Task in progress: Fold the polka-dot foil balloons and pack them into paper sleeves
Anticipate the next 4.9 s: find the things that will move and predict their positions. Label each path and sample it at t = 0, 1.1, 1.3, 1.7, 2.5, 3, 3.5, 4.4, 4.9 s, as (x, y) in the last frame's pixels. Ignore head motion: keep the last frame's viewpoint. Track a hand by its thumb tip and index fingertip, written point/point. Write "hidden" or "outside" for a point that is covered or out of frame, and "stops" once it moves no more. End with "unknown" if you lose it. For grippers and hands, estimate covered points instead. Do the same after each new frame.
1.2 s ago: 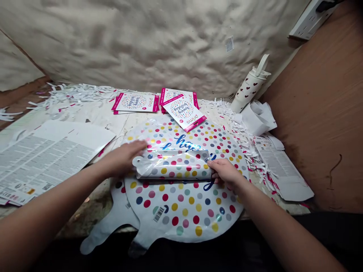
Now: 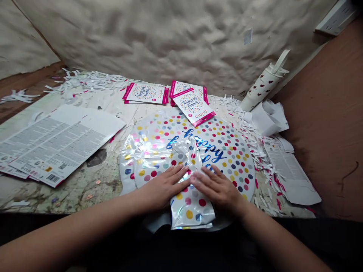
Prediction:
polka-dot foil balloon: (190, 189) (186, 196) (191, 193) (191, 162) (187, 161) (188, 144) (212, 155) (210, 155) (204, 158)
white and pink paper sleeve: (71, 147) (71, 147) (71, 147) (71, 147) (71, 147) (71, 147) (58, 140) (166, 196) (169, 196)
left hand: (176, 195)/(193, 182) (167, 192)/(177, 191) (170, 186)/(180, 186) (179, 161)/(174, 167) (187, 196)/(194, 176) (174, 150)/(182, 148) (97, 150)/(78, 135) (186, 170)/(189, 167) (189, 172)/(190, 171)
right hand: (205, 190)/(196, 180) (205, 193)/(191, 184) (204, 192)/(195, 189) (204, 152)/(203, 157) (187, 160)/(182, 147) (206, 146)/(193, 139) (213, 158)/(213, 153) (215, 155)/(217, 156) (209, 145)/(211, 143)

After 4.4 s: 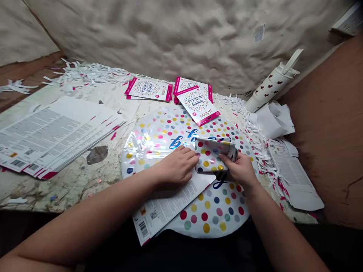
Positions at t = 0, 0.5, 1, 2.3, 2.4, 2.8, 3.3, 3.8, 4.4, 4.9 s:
white and pink paper sleeve: (170, 198) (174, 198) (186, 180) (209, 189) (209, 190) (204, 156) (190, 167) (189, 159) (192, 153) (218, 153)
left hand: (190, 171)/(193, 168) (194, 173)/(194, 172) (193, 163)/(194, 163) (200, 175)/(195, 185) (200, 176)/(195, 185) (195, 170)/(192, 166) (169, 199)/(181, 191) (178, 175)/(178, 172) (176, 167)/(176, 168) (174, 160)/(175, 166)
right hand: (220, 156)/(221, 157) (215, 146)/(217, 144) (215, 157)/(212, 146) (201, 175)/(196, 180) (209, 169)/(204, 173) (214, 177)/(214, 151) (203, 203)/(192, 198) (197, 190)/(188, 178) (190, 182)/(183, 172) (208, 160)/(204, 160)

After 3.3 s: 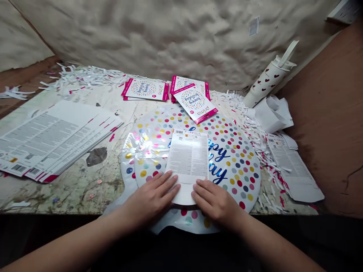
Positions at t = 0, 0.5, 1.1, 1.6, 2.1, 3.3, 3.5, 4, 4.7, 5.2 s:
white and pink paper sleeve: (188, 165) (188, 156) (189, 150) (215, 149) (205, 145) (140, 88) stops
pink-edged happy birthday packet: (195, 104) (195, 104) (195, 104) (195, 104) (195, 104) (192, 97) (190, 87) (187, 85) (185, 100) (186, 86)
left hand: (169, 196)/(180, 189) (177, 173)/(177, 170) (174, 165)/(174, 166) (171, 158)/(173, 164) (178, 158)/(181, 159) (155, 112)/(164, 101) (138, 149)/(155, 139) (135, 182)/(155, 172) (171, 199)/(181, 180) (169, 193)/(178, 182)
right hand: (202, 199)/(191, 195) (197, 187)/(187, 175) (188, 179)/(181, 169) (205, 157)/(201, 157) (241, 151)/(253, 137) (188, 119)/(189, 97) (196, 104)/(191, 93) (193, 97)/(195, 85) (195, 113)/(183, 99) (194, 83)/(190, 80)

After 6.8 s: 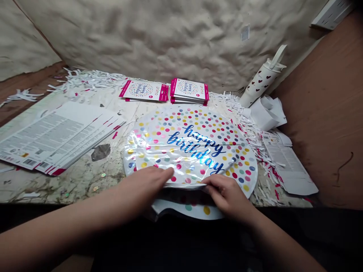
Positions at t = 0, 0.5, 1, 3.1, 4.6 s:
polka-dot foil balloon: (193, 155) (191, 159) (191, 164) (171, 139) (183, 163)
left hand: (161, 185)/(174, 180) (144, 178)/(162, 162) (143, 170)/(158, 160) (174, 173)/(176, 172) (201, 167)/(212, 159)
right hand: (204, 189)/(197, 189) (210, 210)/(195, 201) (246, 181)/(236, 168) (162, 153)/(152, 139) (212, 181)/(201, 178)

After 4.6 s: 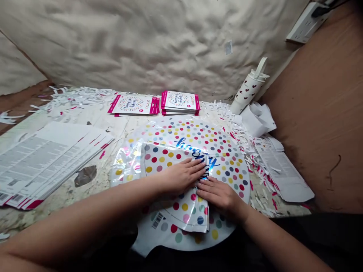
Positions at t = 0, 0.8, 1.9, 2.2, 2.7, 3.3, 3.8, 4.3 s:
polka-dot foil balloon: (179, 178) (183, 161) (187, 159) (186, 159) (181, 163) (186, 192) (181, 168) (180, 167)
left hand: (196, 184)/(207, 173) (186, 192)/(191, 173) (192, 168)/(192, 150) (192, 167)/(187, 148) (179, 185)/(185, 168) (171, 203)/(182, 199) (178, 169)/(172, 173) (184, 183)/(187, 175)
right hand: (208, 199)/(197, 196) (210, 160)/(209, 168) (196, 181)/(198, 160) (205, 174)/(214, 153) (201, 188)/(192, 185) (200, 204)/(189, 200) (186, 165)/(179, 159) (182, 164)/(176, 153)

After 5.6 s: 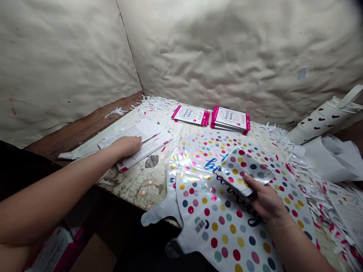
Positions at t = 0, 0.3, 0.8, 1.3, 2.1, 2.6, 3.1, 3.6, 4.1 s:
polka-dot foil balloon: (244, 171) (256, 179) (242, 172) (235, 172) (238, 180) (232, 179) (248, 163) (247, 160) hidden
white and pink paper sleeve: (130, 138) (131, 139) (189, 187) (195, 200) (202, 199) (207, 201) (263, 173) (280, 161) (258, 201)
left hand: (142, 145)/(140, 143) (142, 140)/(143, 139) (198, 213)/(205, 210) (211, 182)/(213, 181) (217, 190)/(217, 191) (219, 188)/(219, 189) (233, 168)/(236, 167) (239, 175)/(229, 134) (226, 184)/(220, 193)
right hand: (243, 176)/(243, 173) (253, 183)/(253, 179) (243, 174)/(242, 172) (236, 171)/(236, 168) (242, 182)/(230, 169) (233, 173)/(235, 170) (254, 180)/(249, 159) (253, 182)/(259, 163) (255, 167)/(250, 169)

